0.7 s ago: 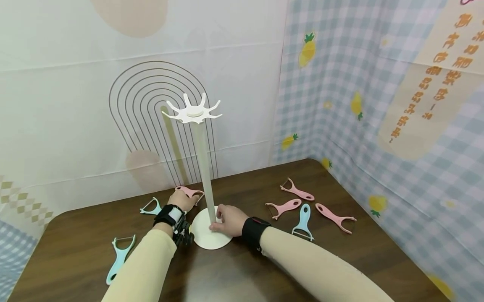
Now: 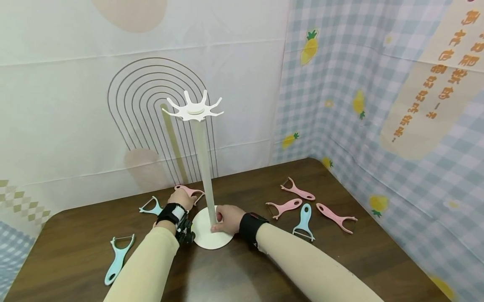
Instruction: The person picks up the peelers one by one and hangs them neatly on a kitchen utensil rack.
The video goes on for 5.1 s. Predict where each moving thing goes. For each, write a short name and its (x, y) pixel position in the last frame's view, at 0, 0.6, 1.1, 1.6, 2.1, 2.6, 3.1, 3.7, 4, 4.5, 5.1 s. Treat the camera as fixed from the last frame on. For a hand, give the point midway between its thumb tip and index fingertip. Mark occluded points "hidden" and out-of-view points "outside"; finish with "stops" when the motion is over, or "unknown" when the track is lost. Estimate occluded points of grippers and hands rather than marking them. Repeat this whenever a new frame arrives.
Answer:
pink peeler: (190, 192) (185, 192) (169, 160) (179, 128) (179, 98) (181, 96) (186, 101) (190, 124) stops
left hand: (194, 200) (187, 203) (174, 177) (183, 149) (188, 130) (191, 130) (191, 132) (191, 141) (188, 145) (177, 202) (161, 239)

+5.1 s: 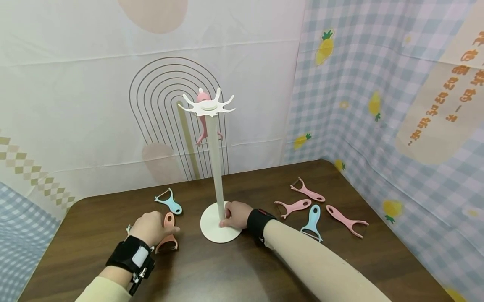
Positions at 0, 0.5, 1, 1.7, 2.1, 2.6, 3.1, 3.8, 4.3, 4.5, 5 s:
orange peeler: (169, 228) (169, 228) (169, 229) (173, 226) (178, 221) (176, 220) (170, 207) (170, 141) (177, 121) (181, 116) (184, 112)
left hand: (172, 230) (171, 234) (171, 232) (173, 233) (176, 233) (173, 229) (166, 215) (170, 151) (179, 132) (181, 127) (185, 125)

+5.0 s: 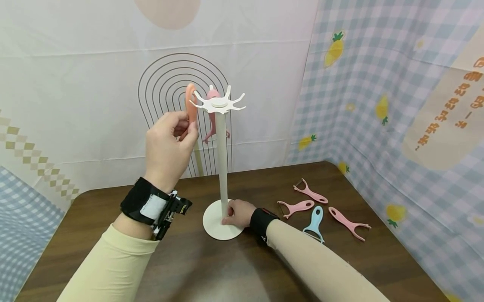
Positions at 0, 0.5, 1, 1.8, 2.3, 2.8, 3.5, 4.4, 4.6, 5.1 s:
orange peeler: (191, 109) (193, 111) (196, 113) (203, 123) stops
light blue peeler: (180, 201) (180, 201) (180, 201) (180, 201) (180, 201) (180, 201) (181, 203) (183, 209) (184, 211) (186, 215)
left hand: (194, 121) (195, 124) (195, 125) (194, 147) (186, 185) (182, 205) (182, 205) (183, 210) (184, 210) (182, 219)

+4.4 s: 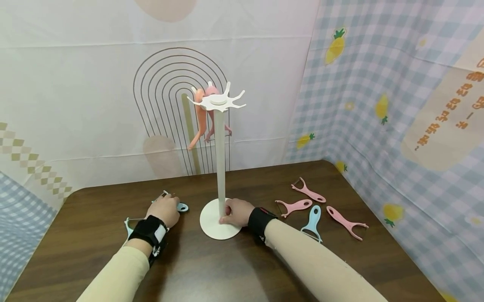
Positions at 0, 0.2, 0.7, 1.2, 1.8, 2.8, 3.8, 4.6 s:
light blue peeler: (178, 206) (180, 208) (181, 212) (181, 215) (178, 212) (180, 151) (192, 127) (191, 127)
left hand: (178, 207) (179, 207) (177, 217) (178, 220) (177, 214) (179, 149) (191, 124) (189, 125)

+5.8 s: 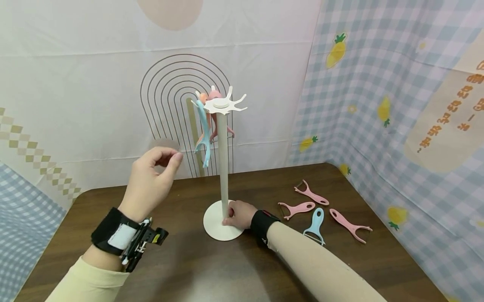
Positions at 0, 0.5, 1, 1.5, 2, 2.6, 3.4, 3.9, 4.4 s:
light blue peeler: hidden (136, 239) (136, 239) (137, 238) (139, 239) (141, 237) (152, 233) (147, 222) (152, 203)
left hand: (182, 157) (156, 201) (138, 244) (135, 252) (133, 252) (134, 253) (143, 239) (144, 215) (148, 193)

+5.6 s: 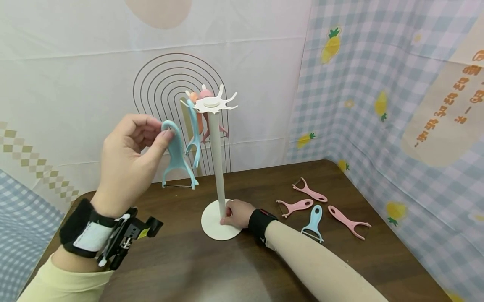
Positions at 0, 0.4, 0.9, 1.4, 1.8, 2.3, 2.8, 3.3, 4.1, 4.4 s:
light blue peeler: (177, 154) (187, 140) (194, 136) (200, 139) (204, 137) stops
left hand: (167, 130) (178, 112) (189, 109) (193, 118) (185, 121) (169, 148) (190, 180) (223, 201) (232, 214) (231, 214)
right hand: (227, 219) (227, 219) (226, 219) (226, 218) (226, 219) (227, 219) (261, 201) (299, 201) (305, 212) (304, 214)

